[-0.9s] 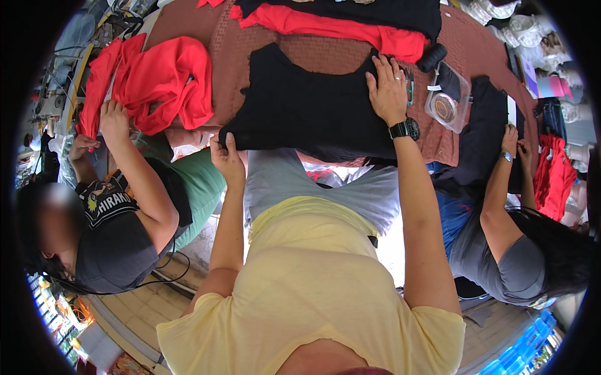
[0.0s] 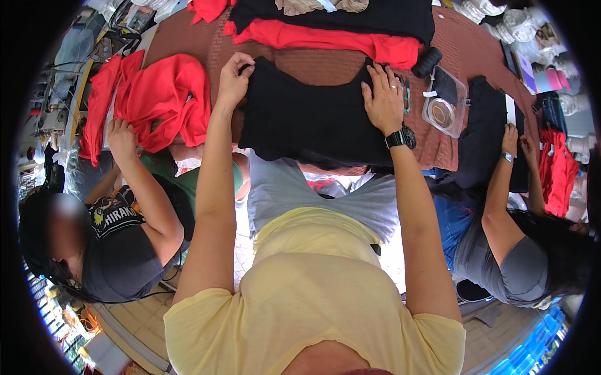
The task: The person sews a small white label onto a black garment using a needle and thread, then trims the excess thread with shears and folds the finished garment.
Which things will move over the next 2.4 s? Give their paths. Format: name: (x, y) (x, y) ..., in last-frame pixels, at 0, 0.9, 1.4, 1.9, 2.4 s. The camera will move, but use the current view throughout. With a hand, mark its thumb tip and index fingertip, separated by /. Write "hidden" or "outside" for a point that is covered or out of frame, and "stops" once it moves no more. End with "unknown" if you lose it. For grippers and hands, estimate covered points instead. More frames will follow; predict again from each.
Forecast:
black sleeveless garment: (312, 122) (318, 120) (325, 121) stops
left hand: (252, 66)/(255, 63) (362, 85)/(371, 71) (367, 87)/(372, 69) (379, 96)/(374, 66) (374, 90)/(372, 64)
right hand: (364, 84)/(371, 67) (370, 84)/(376, 64) (377, 71)/(374, 58) (396, 149)/(403, 139) (385, 85)/(389, 74)

